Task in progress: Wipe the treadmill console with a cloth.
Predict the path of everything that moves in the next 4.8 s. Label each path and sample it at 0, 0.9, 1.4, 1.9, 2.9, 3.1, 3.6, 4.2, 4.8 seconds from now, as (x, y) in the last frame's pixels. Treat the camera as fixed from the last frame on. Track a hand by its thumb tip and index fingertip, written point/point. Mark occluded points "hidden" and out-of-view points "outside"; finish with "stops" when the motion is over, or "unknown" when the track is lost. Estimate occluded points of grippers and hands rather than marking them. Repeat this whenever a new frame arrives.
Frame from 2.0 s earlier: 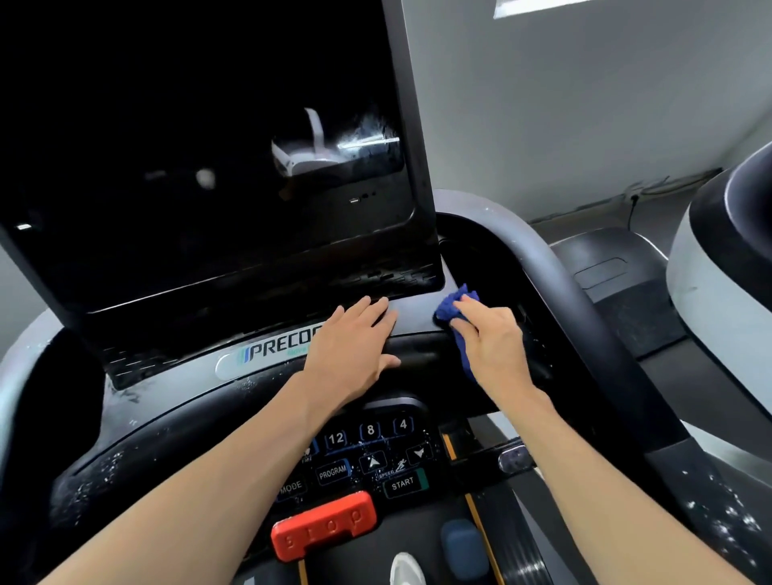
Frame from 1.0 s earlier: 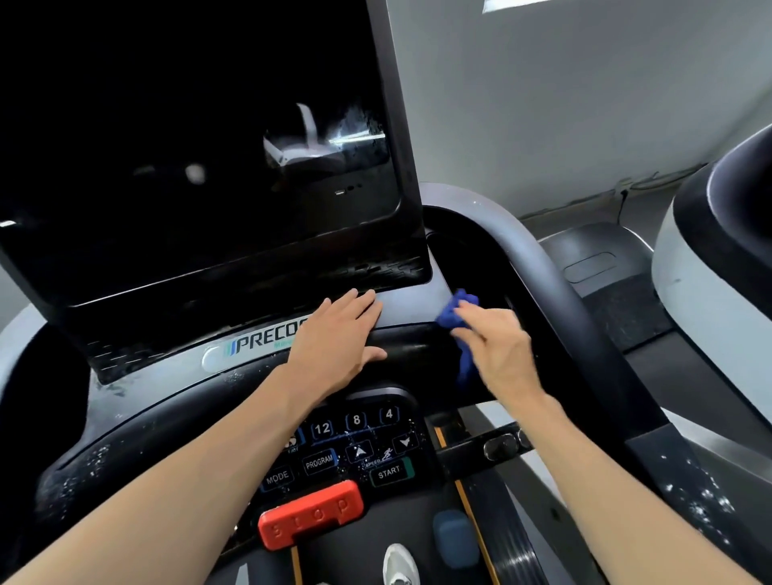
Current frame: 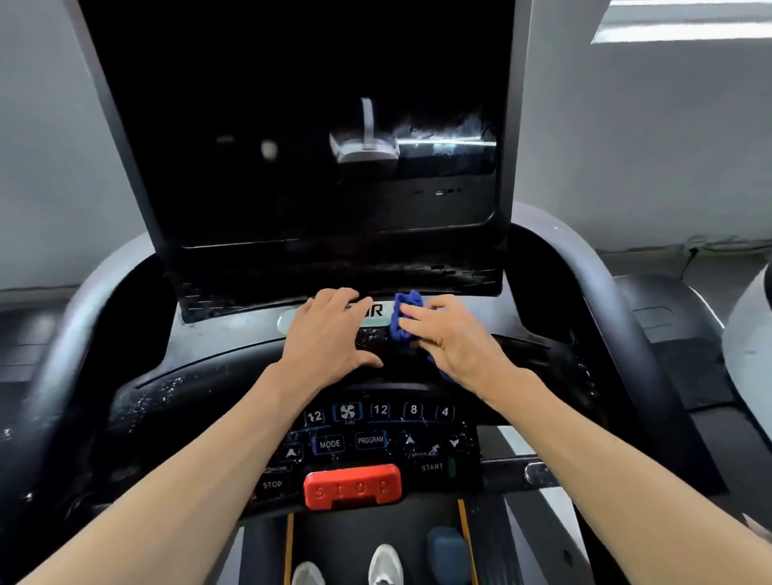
blue cleaning cloth: (405, 315) (368, 328) (359, 338) (375, 329) (417, 323) (332, 315) (286, 332) (272, 354) (245, 343)
left hand: (387, 358)/(369, 290) (341, 365)/(329, 292) (329, 362)/(313, 293) (320, 375)/(291, 302) (294, 383)/(264, 307) (293, 380)/(263, 306) (275, 377)/(256, 308) (245, 387)/(229, 321) (238, 392)/(218, 336)
right hand: (402, 342)/(391, 336) (383, 359)/(366, 341) (375, 362)/(361, 350) (392, 340)/(379, 335) (421, 328)/(414, 313) (332, 319)/(331, 312) (298, 356)/(287, 340) (296, 364)/(270, 362) (259, 357)/(245, 346)

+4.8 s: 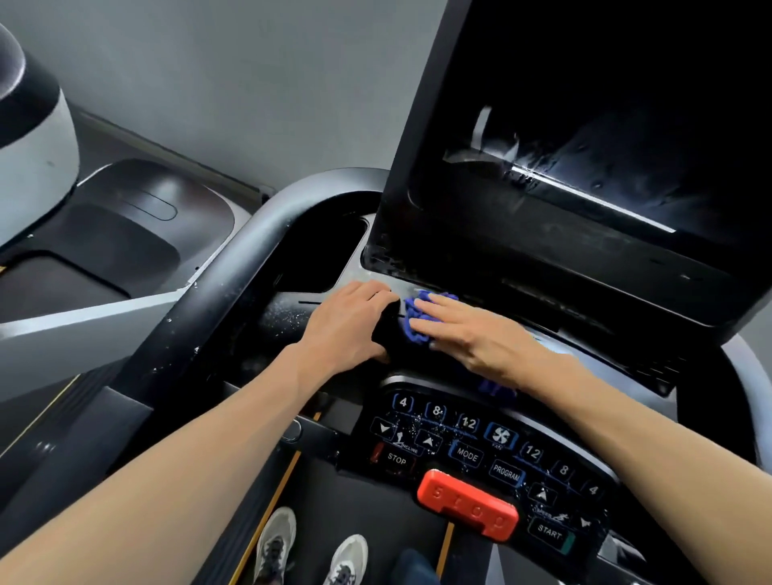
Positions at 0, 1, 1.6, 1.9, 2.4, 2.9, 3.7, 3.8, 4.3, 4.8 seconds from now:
blue cleaning cloth: (421, 317) (412, 321) (415, 307) (421, 328) (379, 320) (355, 284) (337, 296) (335, 295) (359, 321) (346, 333)
left hand: (390, 356)/(394, 296) (380, 362)/(361, 291) (380, 359)/(363, 288) (377, 355)/(361, 283) (378, 360)/(360, 292) (348, 354)/(322, 302) (321, 352)/(322, 290) (310, 354)/(309, 276) (276, 368)/(279, 295) (253, 370)/(210, 287)
right hand: (432, 338)/(415, 318) (426, 347)/(403, 329) (423, 357)/(397, 305) (420, 338)/(408, 295) (379, 324)/(371, 297) (356, 281)/(366, 263) (328, 291)/(345, 280) (332, 286)/(344, 274) (361, 347)/(340, 292) (351, 371)/(333, 303)

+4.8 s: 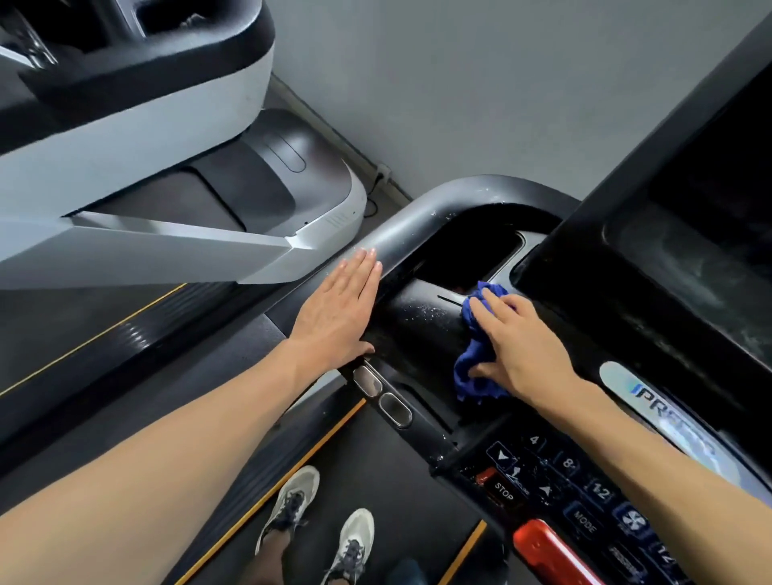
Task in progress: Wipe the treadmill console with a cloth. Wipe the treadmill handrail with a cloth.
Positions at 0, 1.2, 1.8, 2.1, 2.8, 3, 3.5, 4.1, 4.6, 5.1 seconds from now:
blue cleaning cloth: (478, 344) (407, 309) (381, 312) (384, 299) (355, 282) (336, 291) (339, 314) (388, 351) (394, 366) (449, 359)
left hand: (377, 344)/(373, 257) (347, 324)/(371, 263) (326, 339)/(369, 267) (318, 353)/(368, 270) (296, 364)/(317, 262) (293, 365)/(314, 263) (293, 367)/(316, 266) (361, 317)/(362, 305) (347, 301)/(383, 305) (389, 276)/(424, 277)
right hand: (471, 382)/(473, 310) (408, 337)/(412, 295) (358, 349)/(378, 306) (369, 338)/(398, 282) (336, 312)/(373, 264) (316, 310)/(357, 269) (327, 347)/(339, 294) (390, 379)/(409, 318) (432, 370)/(425, 359) (441, 368)/(487, 340)

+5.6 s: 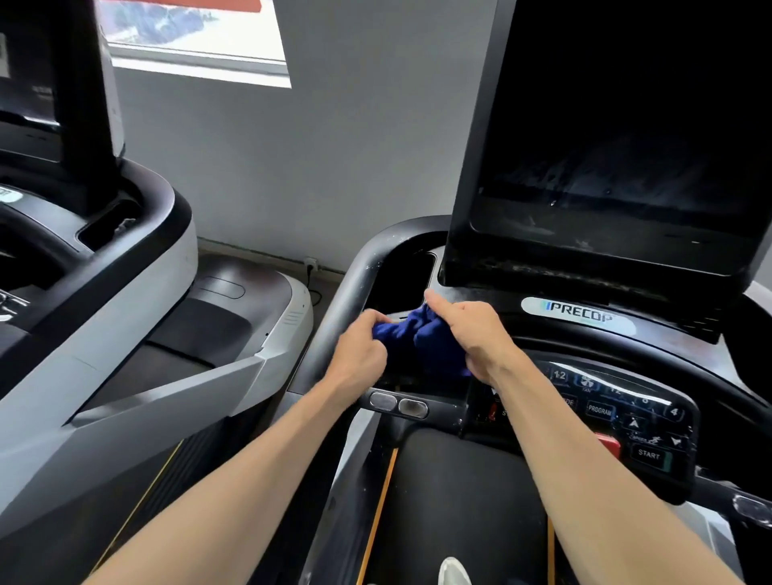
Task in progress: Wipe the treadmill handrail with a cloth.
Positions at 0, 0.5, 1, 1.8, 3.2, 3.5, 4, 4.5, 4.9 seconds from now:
blue cleaning cloth: (425, 340) (468, 306) (374, 347) (378, 362) (421, 363) (404, 332) (394, 341) (396, 339) (385, 340)
left hand: (368, 355)/(395, 333) (384, 386)/(372, 359) (388, 402)/(340, 369) (387, 402)/(342, 375) (391, 405)/(341, 377) (398, 414)/(341, 379) stops
right hand: (420, 289)/(434, 332) (453, 297)/(454, 285) (392, 356)/(376, 353) (392, 359)/(383, 363) (434, 361)/(426, 368) (400, 381)/(402, 378) (416, 381)/(417, 380) (407, 375)/(410, 371) (405, 369)/(406, 369)

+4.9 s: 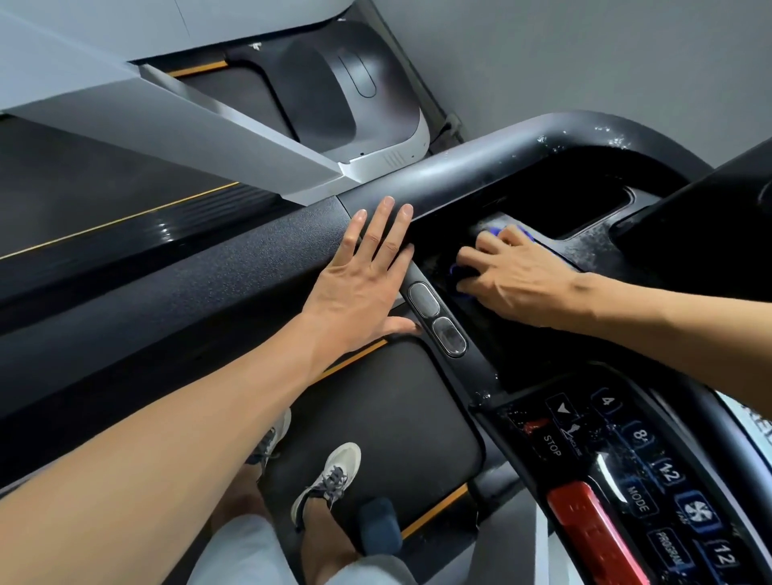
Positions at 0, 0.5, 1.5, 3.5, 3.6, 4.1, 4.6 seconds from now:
blue cleaning cloth: (485, 241) (501, 232) (474, 236) (410, 241) (416, 246) (465, 226) (450, 258)
left hand: (422, 324)/(403, 238) (423, 320)/(405, 239) (410, 220)/(441, 177) (337, 270)/(443, 183) (338, 271)/(442, 181) (383, 298)/(435, 178) (388, 267)/(417, 192)
right hand: (477, 291)/(475, 292) (464, 280)/(450, 277) (444, 249)/(460, 225) (439, 228)/(439, 235) (444, 247)/(443, 246) (457, 247)/(455, 242) (473, 273)/(458, 277)

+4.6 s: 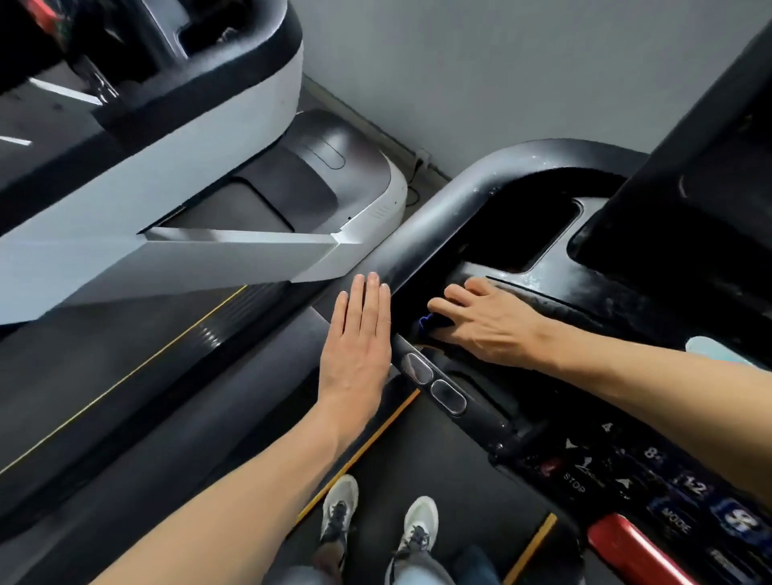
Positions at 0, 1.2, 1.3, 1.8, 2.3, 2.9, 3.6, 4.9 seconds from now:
blue cleaning cloth: (428, 321) (434, 326) (464, 339) (452, 350) (540, 368) (504, 365) (453, 277) (381, 244)
left hand: (377, 347)/(375, 282) (374, 338)/(375, 283) (375, 339)/(375, 282) (395, 345)/(375, 284) (399, 345)/(374, 285) (399, 347)/(376, 286) (350, 351)/(323, 285) (354, 346)/(316, 305)
right hand: (451, 330)/(443, 333) (456, 336)/(447, 335) (487, 342)/(476, 347) (469, 354)/(462, 362) (551, 360)/(543, 380) (527, 378)/(515, 369) (453, 286)/(448, 264) (381, 259)/(373, 245)

